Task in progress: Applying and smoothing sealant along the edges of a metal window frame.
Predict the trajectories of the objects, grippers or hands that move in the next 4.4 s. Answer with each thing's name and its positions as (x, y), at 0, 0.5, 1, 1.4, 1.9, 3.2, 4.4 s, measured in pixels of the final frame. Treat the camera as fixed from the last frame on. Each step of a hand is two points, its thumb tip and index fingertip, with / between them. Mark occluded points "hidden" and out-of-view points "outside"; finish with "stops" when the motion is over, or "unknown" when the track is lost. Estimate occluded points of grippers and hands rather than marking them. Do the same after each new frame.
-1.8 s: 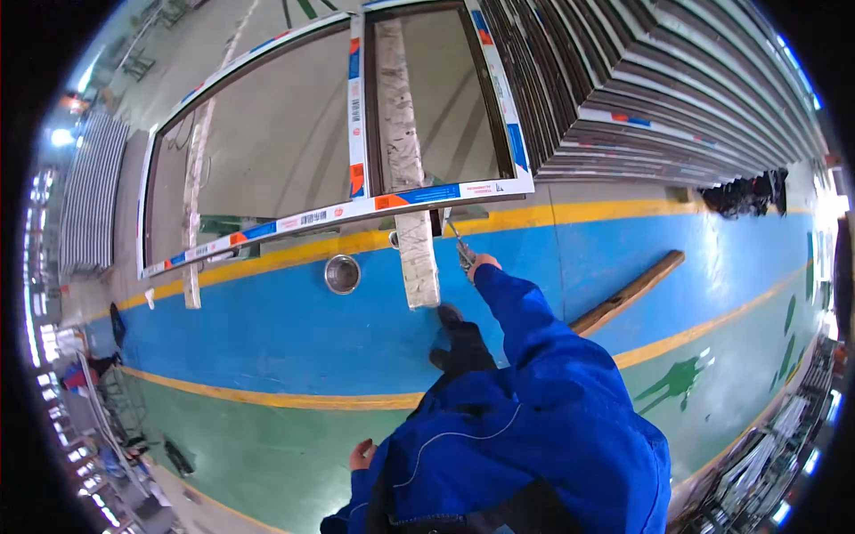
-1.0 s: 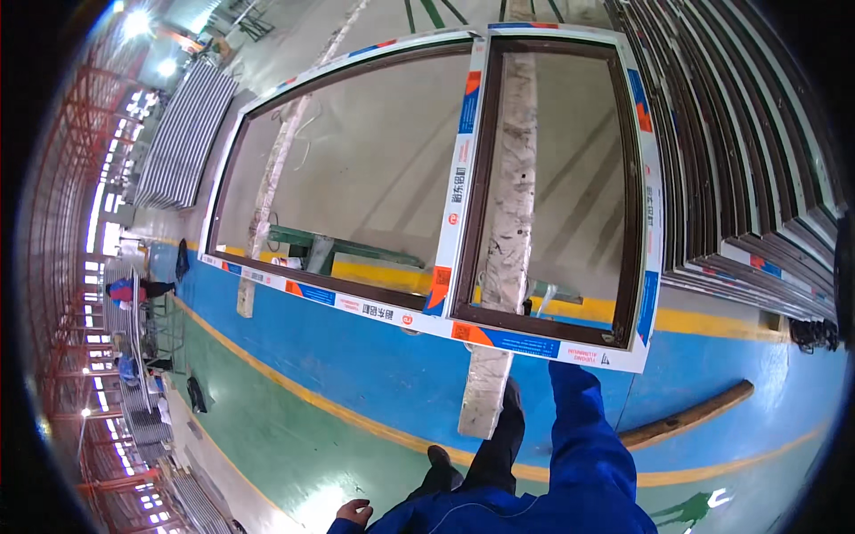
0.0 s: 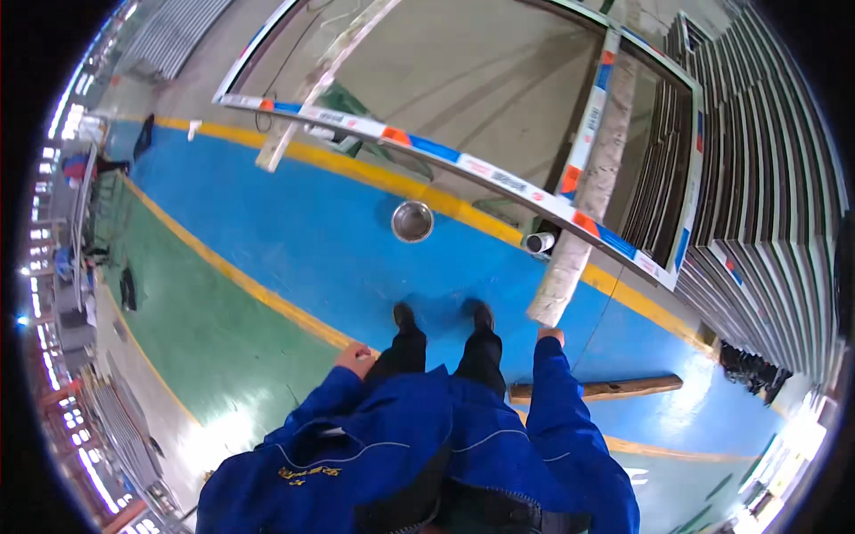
stainless steel bowl: (413, 222) (413, 222) (413, 222) (416, 225) (376, 226) (213, 236) (203, 151)
slim metal hand tool: (546, 272) (532, 256) hidden hidden hidden hidden hidden
left hand: (370, 357)/(362, 353) (341, 350)/(335, 353) (365, 347)/(363, 338) (357, 349)/(355, 337) (366, 342)/(358, 329) (218, 265)/(215, 253) (196, 178)/(201, 172)
right hand: (534, 331)/(541, 333) (460, 289)/(460, 291) (435, 251)/(434, 254) (431, 244)/(431, 246) (403, 247)/(405, 252) (243, 230)/(239, 214) (228, 151)/(219, 139)

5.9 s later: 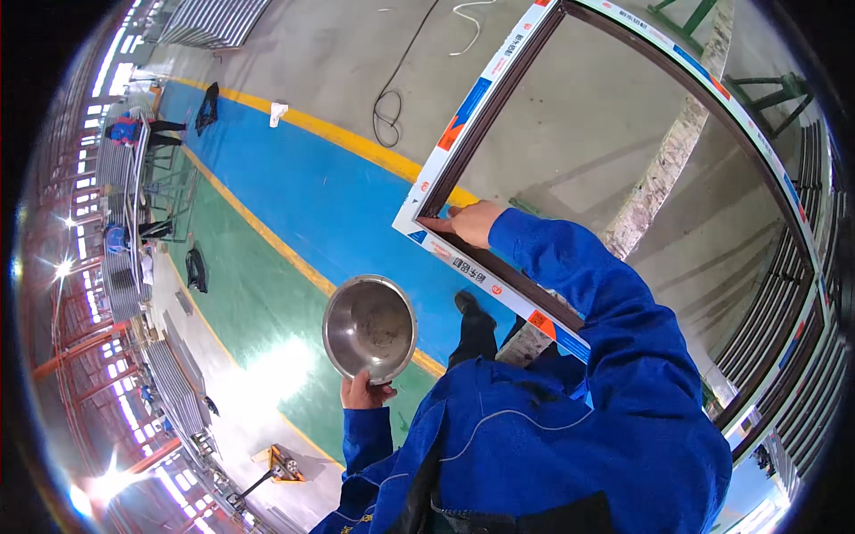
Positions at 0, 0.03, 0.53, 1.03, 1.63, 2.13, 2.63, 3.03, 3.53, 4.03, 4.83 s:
stainless steel bowl: (370, 330) (370, 330) (373, 327) (373, 329) (372, 319) (382, 298) (393, 286) (374, 287) (366, 287) stops
left hand: (364, 371)/(365, 363) (365, 371)/(365, 363) (365, 369)/(365, 358) (365, 371)/(367, 361) (365, 361)/(367, 348) (365, 337)/(366, 323) (373, 327)/(376, 307) (364, 337)/(364, 322) (362, 331)/(368, 323) (357, 327)/(361, 323) (363, 325)/(372, 321)
right hand: (464, 228)/(423, 219) (462, 228)/(424, 221) (457, 227)/(426, 220) (457, 229)/(429, 222) (458, 217)/(430, 197) (450, 302)/(413, 288) (505, 248)/(477, 181) (563, 71)/(575, 28) (562, 42)/(564, 5) (564, 52)/(569, 22) (557, 40)/(564, 14)

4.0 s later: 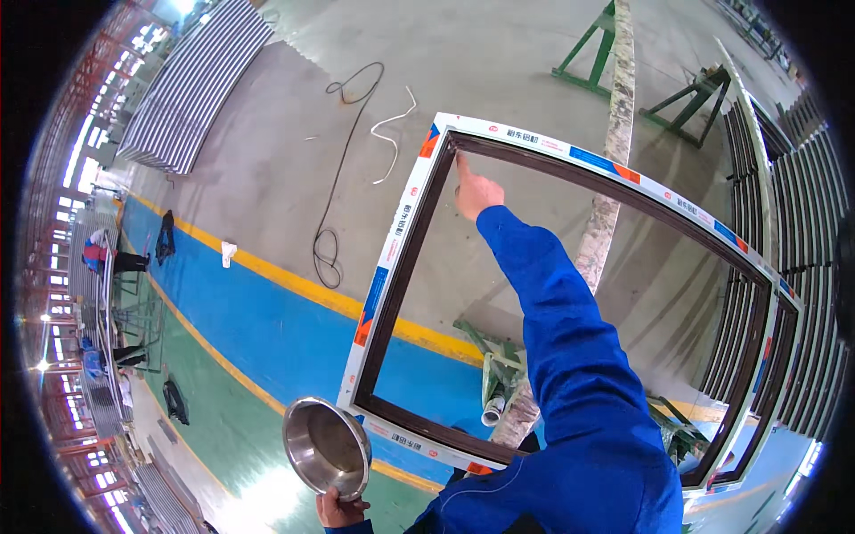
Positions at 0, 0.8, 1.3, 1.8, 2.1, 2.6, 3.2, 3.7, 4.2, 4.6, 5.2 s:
stainless steel bowl: (326, 449) (330, 449) (331, 447) (338, 455) (379, 449) (479, 496) (596, 482) (632, 450) (623, 439) stops
left hand: (329, 489)/(332, 484) (333, 486)/(341, 480) (335, 482)/(341, 479) (343, 496)/(344, 485) (370, 490)/(370, 476) (454, 517)/(452, 498) (557, 508)/(558, 491) (600, 479)/(598, 465) (591, 466)/(589, 453) stops
right hand: (464, 189)/(464, 151) (455, 177)/(459, 142) (454, 169)/(456, 132) (459, 222)/(448, 189) (467, 429)/(422, 406) (549, 501)/(518, 484) (675, 507)/(669, 486) (698, 502)/(699, 478) (698, 498)/(695, 478) stops

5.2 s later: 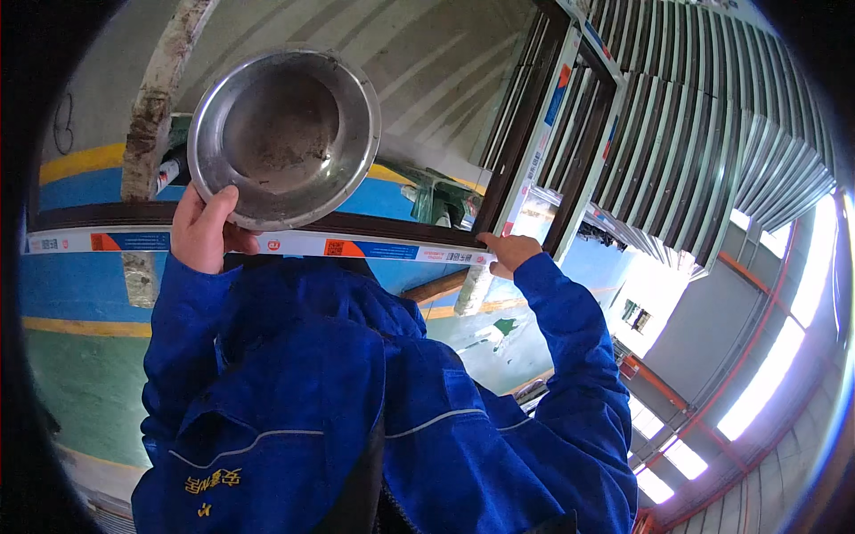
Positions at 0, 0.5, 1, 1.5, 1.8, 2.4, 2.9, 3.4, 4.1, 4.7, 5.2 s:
stainless steel bowl: (283, 139) (275, 145) (265, 150) (265, 149) (265, 146) (254, 153) (258, 152) (260, 153) (278, 143) (322, 130) (304, 110)
left hand: (228, 186)/(233, 175) (224, 193)/(231, 180) (214, 200)/(220, 186) (214, 199)/(218, 184) (213, 196)/(219, 181) (206, 201)/(212, 187) (208, 202)/(215, 187) (210, 203)/(216, 187) (226, 193)/(232, 173) (259, 172)/(265, 148) (249, 155)/(251, 136)
right hand: (500, 266)/(483, 239) (493, 265)/(479, 240) (498, 254)/(484, 234) (493, 264)/(481, 230) (490, 258)/(481, 227) (495, 251)/(488, 236) (494, 251)/(482, 237) (502, 255)/(489, 241) (414, 202)/(396, 134) (424, 193)/(393, 129) (502, 42)/(549, 35)

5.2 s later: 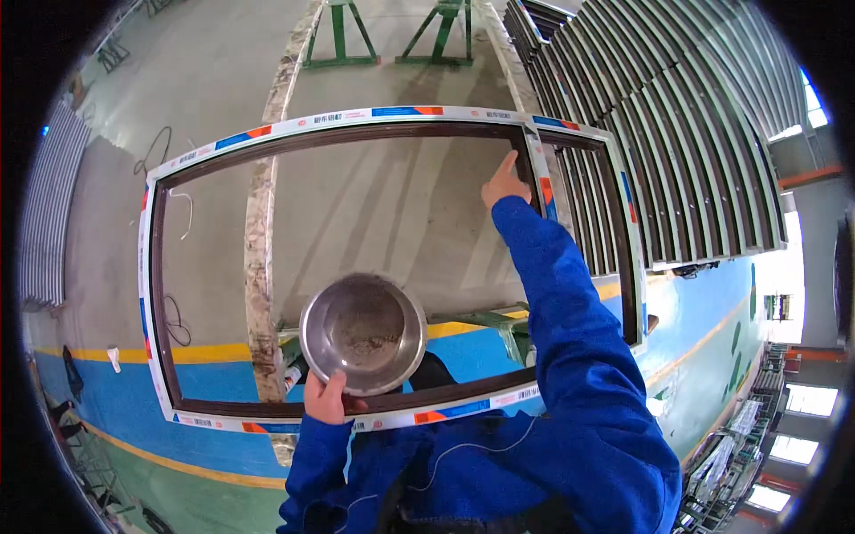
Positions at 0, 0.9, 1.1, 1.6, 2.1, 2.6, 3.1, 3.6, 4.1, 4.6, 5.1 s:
stainless steel bowl: (363, 334) (347, 334) (346, 336) (350, 339) (349, 336) (353, 338) (352, 338) (352, 340) (354, 340) (358, 348) (400, 369)
left hand: (338, 373)/(337, 359) (330, 374)/(327, 359) (326, 378)/(322, 364) (330, 379)/(328, 366) (328, 378)/(326, 364) (333, 378)/(329, 362) (332, 378)/(328, 365) (332, 380)/(328, 366) (334, 380)/(329, 364) (340, 390)/(334, 371) (378, 407)/(374, 390)
right hand: (488, 187)/(517, 152) (499, 148)/(530, 128) (493, 149)/(524, 130) (497, 147)/(528, 127) (486, 162)/(518, 139) (493, 158)/(523, 136) (494, 150)/(517, 136) (495, 160)/(522, 145) (491, 156)/(519, 142) (452, 175)/(460, 148) (475, 388)/(443, 361)

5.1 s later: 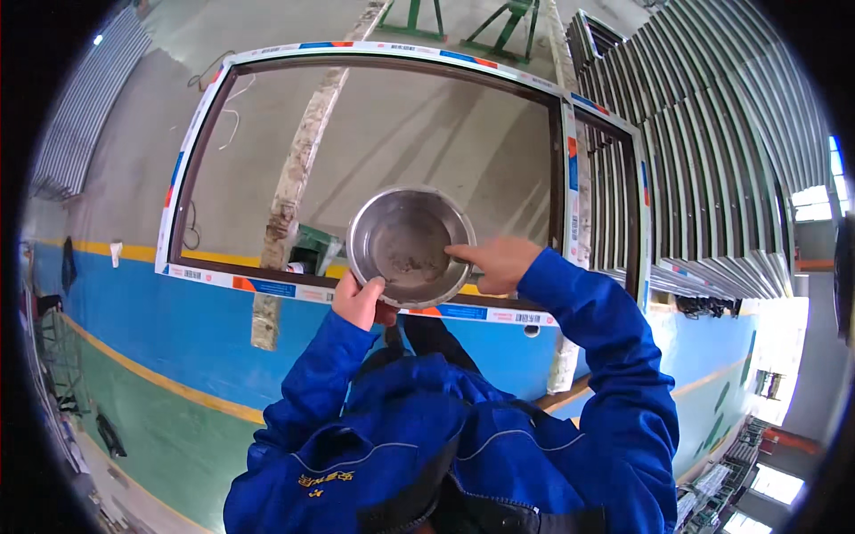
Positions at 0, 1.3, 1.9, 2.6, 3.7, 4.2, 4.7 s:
stainless steel bowl: (412, 247) (502, 312) (504, 318) (505, 318) (497, 331) (475, 332) (482, 326)
left hand: (378, 279)/(380, 266) (492, 349)/(479, 338) (504, 359)/(487, 351) (505, 360)/(487, 349) (494, 369)/(480, 356) (470, 375)/(462, 368) (477, 370)/(463, 362)
right hand: (478, 283)/(453, 251) (578, 335)/(572, 303) (571, 341)/(562, 305) (579, 324)/(558, 308) (573, 314)/(572, 319) (566, 322)/(562, 328) (578, 321)/(561, 324)

